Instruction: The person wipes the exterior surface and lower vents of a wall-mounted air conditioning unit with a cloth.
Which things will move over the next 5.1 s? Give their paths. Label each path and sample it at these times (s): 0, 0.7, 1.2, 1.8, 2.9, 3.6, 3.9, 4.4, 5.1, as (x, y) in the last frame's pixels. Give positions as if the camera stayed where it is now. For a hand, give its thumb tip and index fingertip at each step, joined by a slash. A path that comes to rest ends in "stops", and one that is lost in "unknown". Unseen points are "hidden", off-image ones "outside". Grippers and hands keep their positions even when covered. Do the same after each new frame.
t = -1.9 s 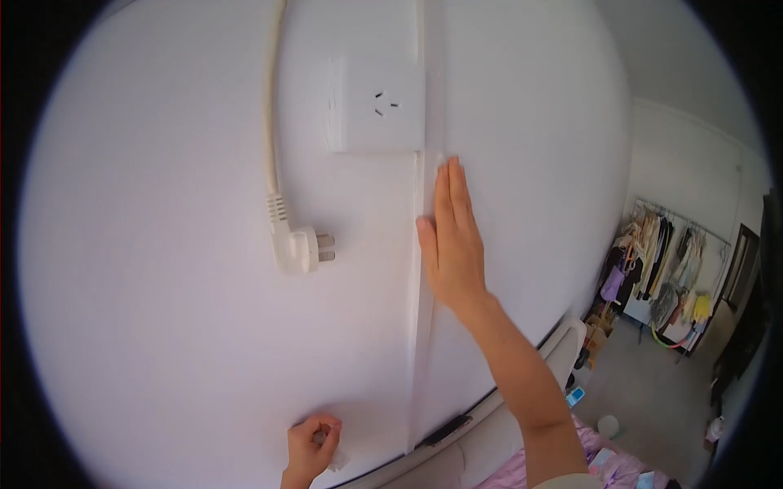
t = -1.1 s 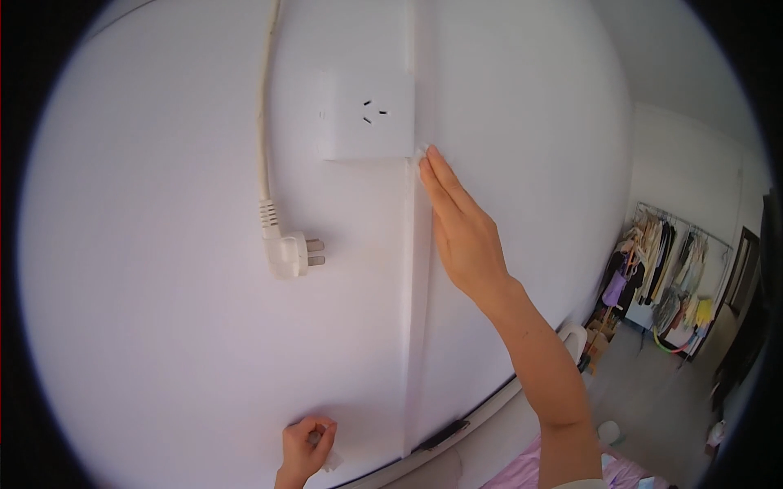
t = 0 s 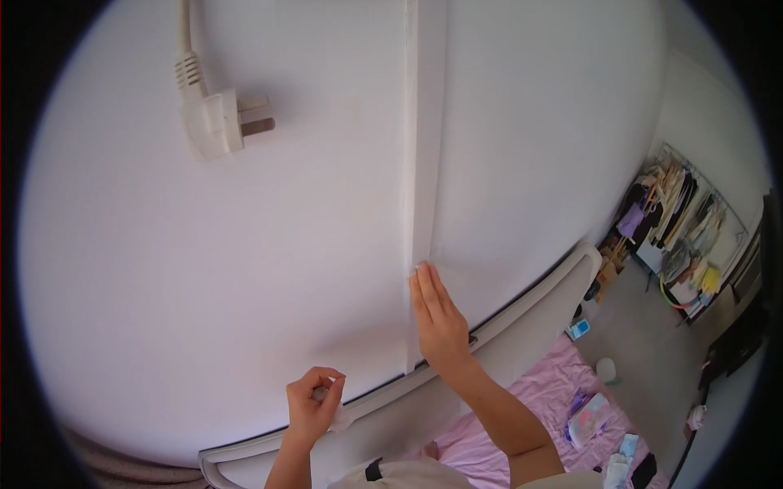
white wet wipe: (428, 263) (424, 339) (388, 369) (360, 406) (365, 344) (394, 306) (378, 324) (361, 348) (356, 358)
crumpled white wipe: (332, 408) (366, 418) (373, 439) (383, 450) outside outside outside outside outside
left hand: (338, 380)/(338, 380) (376, 388)/(375, 386) (381, 404)/(380, 383) (371, 415)/(377, 408) outside outside outside outside outside
right hand: (427, 304)/(417, 276) (431, 355)/(425, 331) (415, 381)/(401, 359) (384, 425)/(368, 402) (365, 331)/(352, 327) (389, 287)/(381, 279) (377, 307)/(367, 300) (362, 332)/(348, 330) (352, 347)/(346, 348)

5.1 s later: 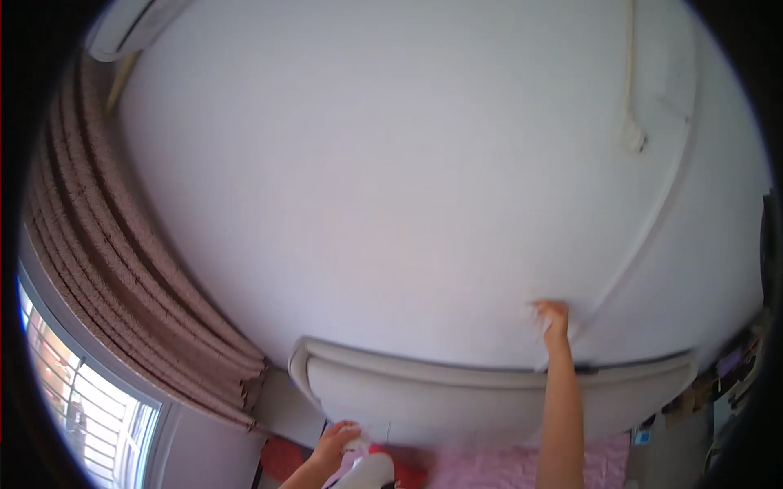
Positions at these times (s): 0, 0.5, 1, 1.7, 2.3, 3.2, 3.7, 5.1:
white wet wipe: (540, 320) (546, 315) (530, 296) hidden hidden hidden hidden outside
crumpled white wipe: (356, 441) (316, 338) hidden hidden hidden hidden hidden hidden
left hand: (356, 429)/(358, 426) (326, 331)/(316, 333) (296, 183)/(301, 175) (319, 100)/(301, 77) (325, 111)/(305, 85) outside outside outside
right hand: (544, 310)/(536, 310) (551, 303)/(545, 299) (533, 279)/(528, 272) unknown

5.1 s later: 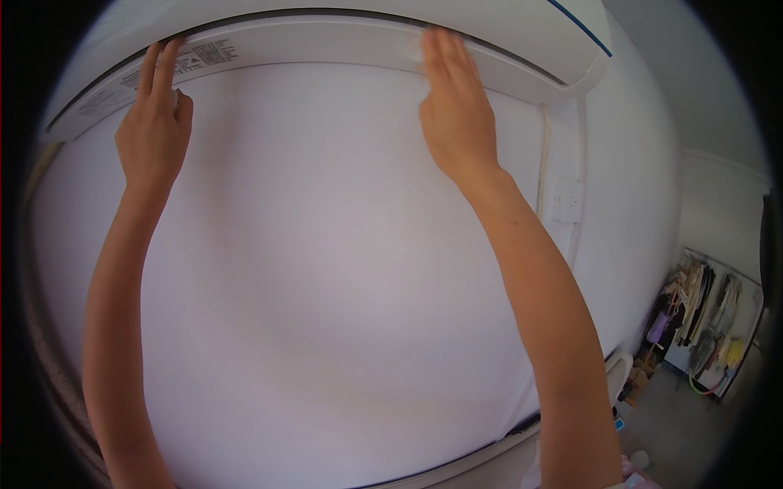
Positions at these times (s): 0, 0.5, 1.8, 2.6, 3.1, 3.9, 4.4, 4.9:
white wet wipe: (417, 51) (512, 89) (480, 96) (464, 72) (362, 42) (267, 40) (230, 55) (242, 55)
left hand: (168, 95)/(177, 41) (165, 96)/(175, 40) (173, 93)/(186, 36) (171, 96)/(185, 36) (188, 89)/(200, 32) (193, 96)/(202, 38) (204, 109)/(216, 40) (203, 105)/(219, 42)
right hand: (442, 90)/(434, 37) (499, 90)/(545, 76) (493, 88)/(505, 82) (451, 88)/(490, 52) (392, 74)/(379, 25) (301, 70)/(275, 23) (251, 61)/(235, 35) (266, 50)/(244, 31)

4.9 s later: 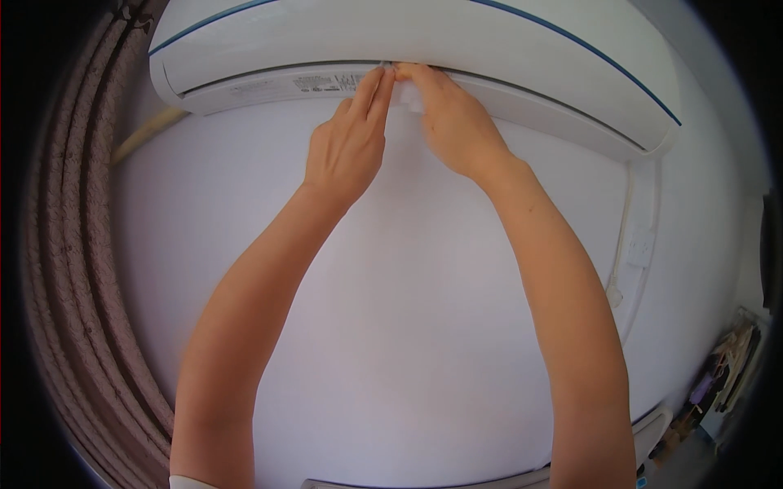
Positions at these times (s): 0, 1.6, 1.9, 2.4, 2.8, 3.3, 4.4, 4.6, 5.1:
white wet wipe: (407, 93) (462, 101) (422, 98) (237, 91) (251, 89) (352, 80) (302, 82) (260, 74) (352, 86)
left hand: (363, 127)/(386, 74) (403, 117)/(413, 76) (373, 119)/(380, 83) (222, 123)/(217, 103) (247, 119)/(241, 97) (336, 97)/(330, 86) (299, 81)/(296, 89) (272, 73)/(264, 80) (350, 82)/(335, 84)
right hand: (432, 96)/(410, 72) (515, 125)/(507, 83) stops

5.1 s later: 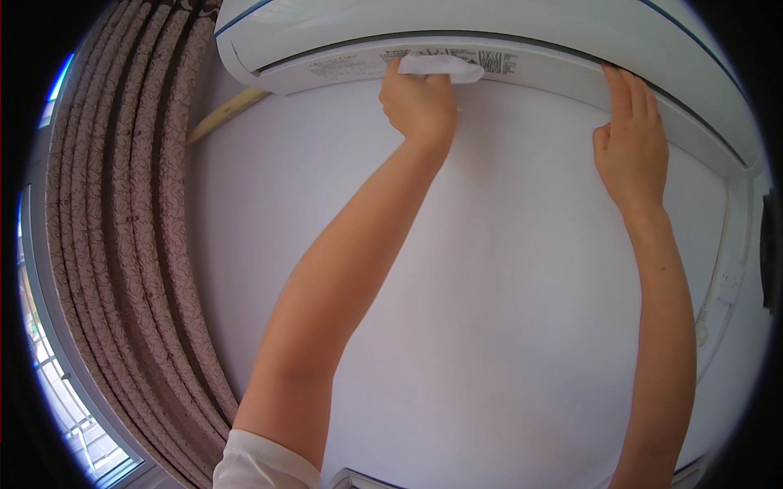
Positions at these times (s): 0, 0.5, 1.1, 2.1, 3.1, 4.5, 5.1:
white wet wipe: (440, 67) (332, 66) (453, 85) (435, 91) (321, 97) (320, 26) (485, 4)
left hand: (438, 63)/(421, 65) (339, 61)/(326, 65) (430, 75)/(438, 59) (423, 81)/(418, 70) (312, 82)/(314, 80) (341, 73)/(355, 8) (492, 59)/(533, 17)
right hand: (620, 122)/(614, 71) (616, 117)/(610, 68) (621, 118)/(613, 68) (618, 122)/(614, 71) (625, 124)/(615, 70) (618, 147)/(605, 89) (579, 100)/(522, 29)

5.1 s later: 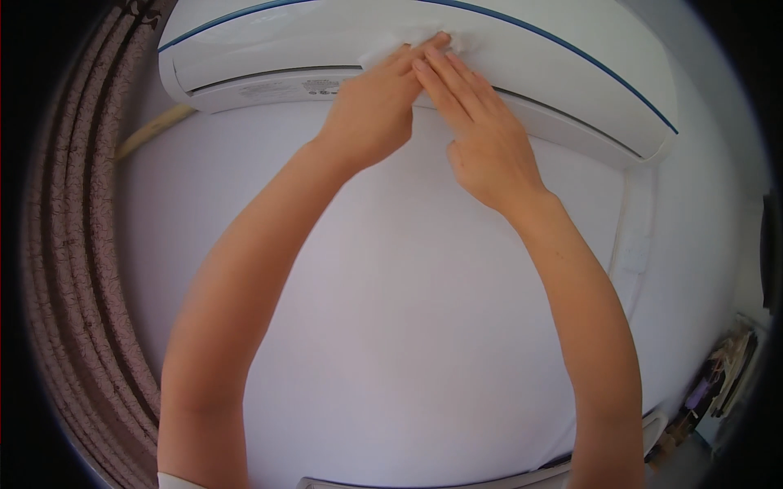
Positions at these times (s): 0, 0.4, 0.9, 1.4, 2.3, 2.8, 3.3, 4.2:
white wet wipe: (401, 44) (403, 58) (481, 71) (425, 70) (496, 89) (516, 75) (673, 117) (639, 79)
left hand: (399, 91)/(440, 55) (336, 79)/(383, 41) (300, 89)/(355, 33) (347, 63)/(355, 37) (333, 57)/(353, 26) (323, 56)/(348, 22) (331, 56)/(352, 23) (323, 54)/(345, 20)
right hand: (469, 123)/(427, 70) (433, 81)/(409, 39) (505, 107)/(495, 70) (460, 102)/(446, 62) (524, 113)/(517, 76) (516, 89)/(533, 45) (650, 113)/(668, 109) (614, 90)/(632, 74)

